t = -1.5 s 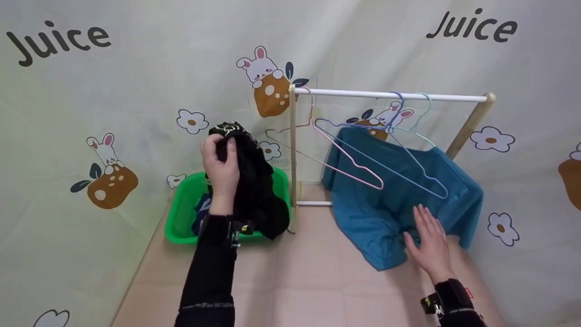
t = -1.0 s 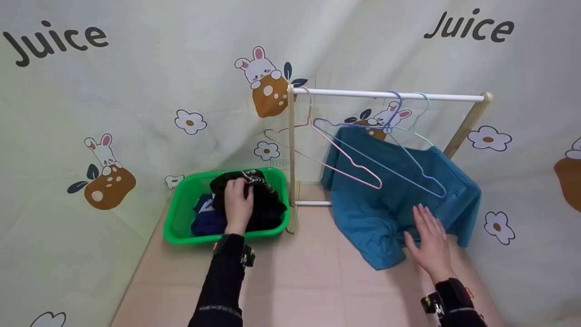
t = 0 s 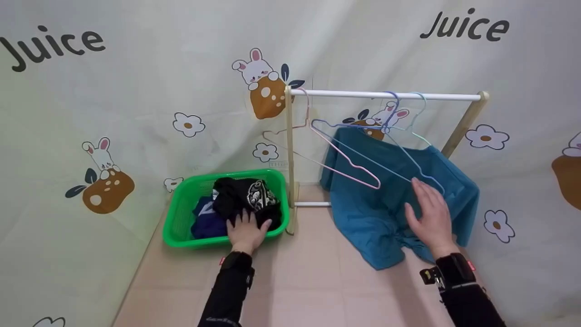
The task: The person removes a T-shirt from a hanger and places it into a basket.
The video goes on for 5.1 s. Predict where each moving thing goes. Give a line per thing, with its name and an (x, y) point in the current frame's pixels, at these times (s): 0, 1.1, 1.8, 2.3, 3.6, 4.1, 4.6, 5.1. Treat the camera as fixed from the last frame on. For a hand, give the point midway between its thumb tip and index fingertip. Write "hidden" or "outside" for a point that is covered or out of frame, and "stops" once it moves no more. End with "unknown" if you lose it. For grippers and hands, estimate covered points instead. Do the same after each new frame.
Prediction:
teal T-shirt: (392, 196) (392, 196) (392, 196) (397, 190) (390, 223) (395, 234) (372, 237) (361, 240)
light turquoise hanger: (406, 143) (406, 143) (407, 142) (418, 133) (407, 203) (384, 225) (361, 241) (351, 247)
left hand: (257, 219) (269, 243) (299, 265) (305, 270) (312, 258) (314, 255) (318, 253) (311, 252)
right hand: (406, 194) (414, 145) (407, 127) (423, 121) (433, 210) (398, 227) (376, 241) (367, 242)

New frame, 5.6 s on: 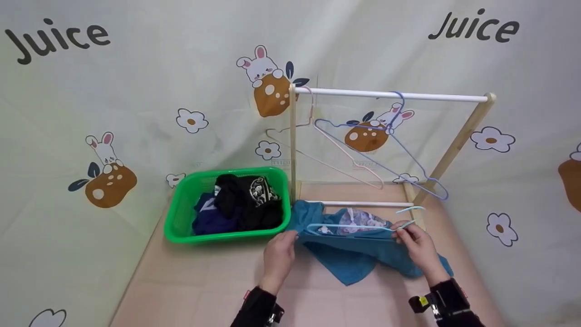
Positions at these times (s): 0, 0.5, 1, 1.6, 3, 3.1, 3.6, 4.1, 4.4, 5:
light turquoise hanger: (359, 232) (351, 228) (349, 213) (396, 174) (370, 142) (369, 141) (370, 144) (376, 150) stops
left hand: (293, 239) (301, 247) (305, 263) (306, 264) (308, 267) (308, 267) (312, 267) (318, 257) (318, 255) (317, 265)
right hand: (391, 232) (382, 228) (380, 216) (423, 181) (390, 130) (385, 126) (374, 129) (383, 148) (389, 171) (391, 218)

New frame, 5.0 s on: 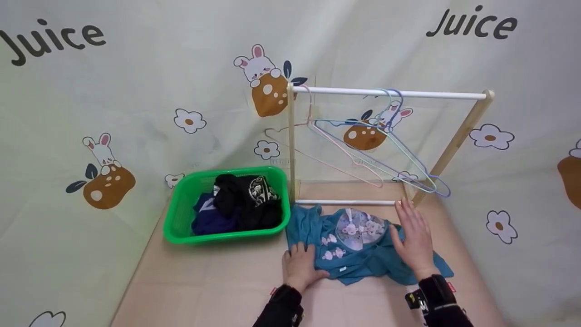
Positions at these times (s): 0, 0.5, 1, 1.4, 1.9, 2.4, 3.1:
teal T-shirt: (360, 245) (359, 247) (338, 243) (280, 204) (237, 173) (226, 199) (223, 205)
left hand: (317, 264) (311, 253) (293, 215) (251, 175) (195, 140) (221, 185) (221, 223)
right hand: (391, 217) (388, 239) (394, 240) (396, 240) stops

